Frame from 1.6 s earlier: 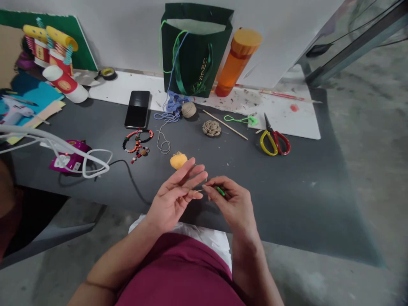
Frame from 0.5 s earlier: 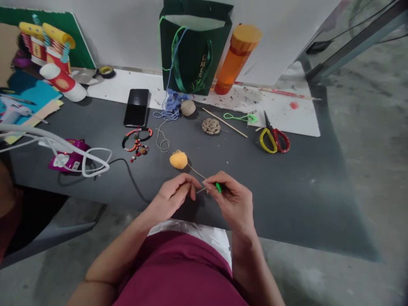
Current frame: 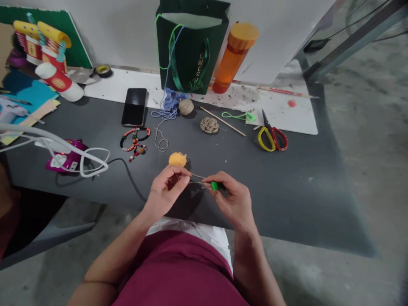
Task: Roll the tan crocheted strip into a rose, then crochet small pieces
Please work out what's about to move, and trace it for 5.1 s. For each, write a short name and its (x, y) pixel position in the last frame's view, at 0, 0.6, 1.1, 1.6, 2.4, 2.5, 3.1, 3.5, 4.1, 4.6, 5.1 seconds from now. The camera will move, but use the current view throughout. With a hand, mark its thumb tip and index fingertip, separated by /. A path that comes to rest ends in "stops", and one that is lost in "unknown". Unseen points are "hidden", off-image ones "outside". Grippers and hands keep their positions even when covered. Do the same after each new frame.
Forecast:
green-handled crochet hook: (215, 185) (221, 191) (217, 187) (222, 205) (238, 195) (239, 196) (240, 182) (198, 167) (192, 162) (206, 161) (231, 185)
orange yarn ball: (177, 160) (177, 160) (177, 160) (177, 160) (177, 160) (177, 160) hidden hidden (184, 163) (201, 155) (198, 158)
orange yarn strand: (197, 181) (199, 187) (193, 177) (202, 184) (208, 177) (209, 178) (196, 169) (182, 165) (160, 193) (179, 175) (197, 169)
left hand: (192, 179)/(191, 178) (200, 193)/(199, 193) (174, 164)/(176, 180) (197, 181)/(217, 162) (212, 186)/(205, 189) (213, 186)/(213, 174) (201, 172)/(202, 136) (187, 169)/(197, 136) (186, 207)/(215, 188) (185, 185)/(191, 184) (191, 166)/(196, 157)
right hand: (207, 184)/(201, 186) (204, 185)/(204, 190) (201, 183)/(201, 188) (201, 199)/(215, 213) (211, 191)/(225, 198) (215, 189)/(224, 195) (219, 169)/(213, 170) (182, 173)/(179, 167) (183, 168)/(180, 158) (199, 160)/(198, 152) (205, 179)/(201, 185)

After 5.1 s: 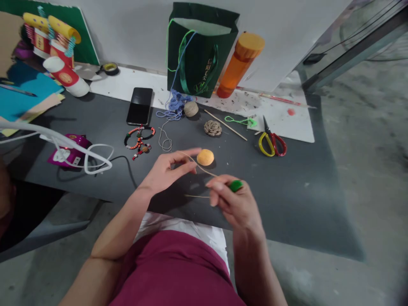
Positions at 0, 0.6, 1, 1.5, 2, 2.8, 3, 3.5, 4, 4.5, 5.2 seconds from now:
green-handled crochet hook: (236, 185) (258, 183) (249, 183) (241, 183) (242, 177) (216, 191) (225, 192) (214, 189) (218, 192) (235, 182) (243, 175)
orange yarn strand: (203, 169) (211, 173) (213, 176) (216, 169) (217, 168) (184, 165) (172, 155) (186, 169) (175, 172) (182, 157) (205, 179)
left hand: (196, 166)/(201, 157) (171, 157)/(171, 148) (183, 146)/(207, 131) (213, 197)/(211, 185) (211, 186)/(220, 166) (197, 169)/(183, 124) (187, 161)/(181, 124) (189, 156)/(191, 129) (182, 161)/(182, 146) (193, 163)/(193, 148) (218, 189)/(217, 174)
right hand: (211, 179)/(206, 185) (229, 174)/(224, 180) (220, 177)/(216, 186) (231, 169)/(223, 181) (229, 165)/(221, 177) (200, 183)/(195, 195) (207, 183)/(202, 192) (198, 182)/(195, 196) (211, 180)/(201, 186) (235, 172)/(224, 166) (255, 163)/(249, 160)

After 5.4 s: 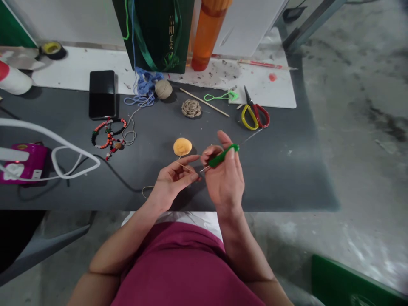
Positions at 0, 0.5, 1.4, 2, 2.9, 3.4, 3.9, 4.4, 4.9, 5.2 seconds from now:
green-handled crochet hook: (223, 156) (223, 160) (209, 184) (204, 183) (205, 184) (219, 176) (222, 173) (216, 170) (212, 177) (213, 178)
orange yarn strand: (186, 167) (178, 167) (181, 177) (162, 176) (175, 167) (178, 172) (178, 174) (181, 181) (180, 178) (178, 174)
left hand: (201, 176)/(199, 159) (190, 174)/(190, 154) (189, 191)/(198, 160) (173, 170)/(175, 154) (184, 172)/(175, 147) (183, 175)/(181, 154) (182, 179)/(187, 159) (183, 186)/(193, 169) (186, 184)/(192, 162) (182, 177)/(186, 161)
right hand: (228, 147)/(221, 135) (210, 165)/(213, 151) (203, 184)/(200, 181) (195, 180)/(188, 176) (190, 178)/(189, 177) (205, 174)/(206, 173) (212, 173)/(210, 172) (209, 171)/(205, 171) (200, 177)/(199, 176) (200, 176)/(198, 176)

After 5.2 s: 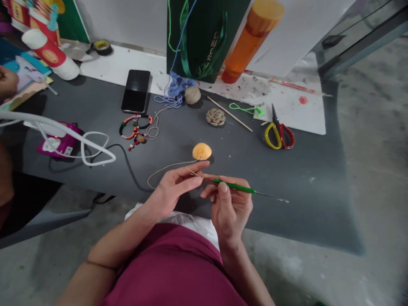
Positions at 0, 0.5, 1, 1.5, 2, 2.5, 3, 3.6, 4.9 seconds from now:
green-handled crochet hook: (234, 186) (217, 197) (244, 190) (231, 183) (216, 196) (242, 182) (234, 180) (226, 195) (234, 192)
left hand: (202, 179)/(207, 165) (202, 178)/(201, 158) (199, 181)/(202, 163) (203, 185)/(208, 166) (201, 180)/(198, 158) (200, 180)/(201, 161) (199, 177)/(202, 161) (202, 184)/(200, 160) (201, 183)/(198, 160)
right hand: (220, 182)/(218, 181) (203, 188)/(206, 185) (229, 186)/(226, 185) (219, 181)/(216, 181) (203, 188)/(205, 185) (231, 180)/(226, 181) (222, 179)/(219, 179) (211, 189)/(209, 185) (219, 188)/(214, 183)

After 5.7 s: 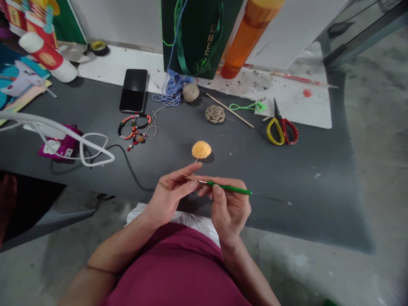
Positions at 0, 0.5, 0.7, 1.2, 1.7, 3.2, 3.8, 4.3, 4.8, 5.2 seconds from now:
green-handled crochet hook: (229, 188) (235, 188) (241, 182) (228, 185) (235, 188) (239, 185) (228, 182) (219, 196) (230, 179) (228, 189)
left hand: (200, 181)/(200, 165) (199, 183)/(195, 160) (198, 184)/(198, 164) (200, 180)/(202, 165) (198, 183)/(195, 160) (197, 183)/(193, 158) (196, 176)/(202, 166) (199, 184)/(197, 161) (199, 187)/(202, 167) (198, 182)/(197, 164)
right hand: (213, 185)/(211, 184) (216, 184)/(217, 184) (226, 180)/(226, 182) (211, 182)/(211, 181) (217, 185)/(216, 183) (225, 182)/(224, 184) (216, 179)/(212, 180) (205, 188)/(203, 186) (222, 177)/(216, 180) (212, 185)/(209, 183)

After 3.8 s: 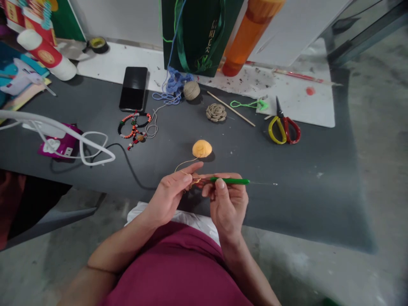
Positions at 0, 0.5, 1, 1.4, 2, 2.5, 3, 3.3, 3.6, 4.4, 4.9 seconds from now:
green-handled crochet hook: (229, 181) (220, 196) (231, 178) (229, 188) (240, 186) (227, 185) (229, 188) (238, 180) (226, 181) (236, 187) (229, 180)
left hand: (197, 176)/(202, 165) (200, 183)/(198, 160) (200, 186)/(202, 166) (199, 181)/(198, 163) (197, 183)/(197, 164) (198, 182)/(200, 167) (199, 183)/(198, 162) (197, 184)/(199, 166) (200, 184)/(203, 167) (198, 182)/(195, 160) (199, 183)/(202, 164)
right hand: (217, 178)/(213, 179) (205, 188)/(204, 185) (223, 177)/(217, 180) (212, 185)/(210, 183) (228, 183)/(224, 185) (214, 182)/(211, 182) (210, 185)/(211, 184) (224, 178)/(222, 180) (214, 179)/(213, 180) (219, 183)/(219, 183) (214, 178)/(213, 179)

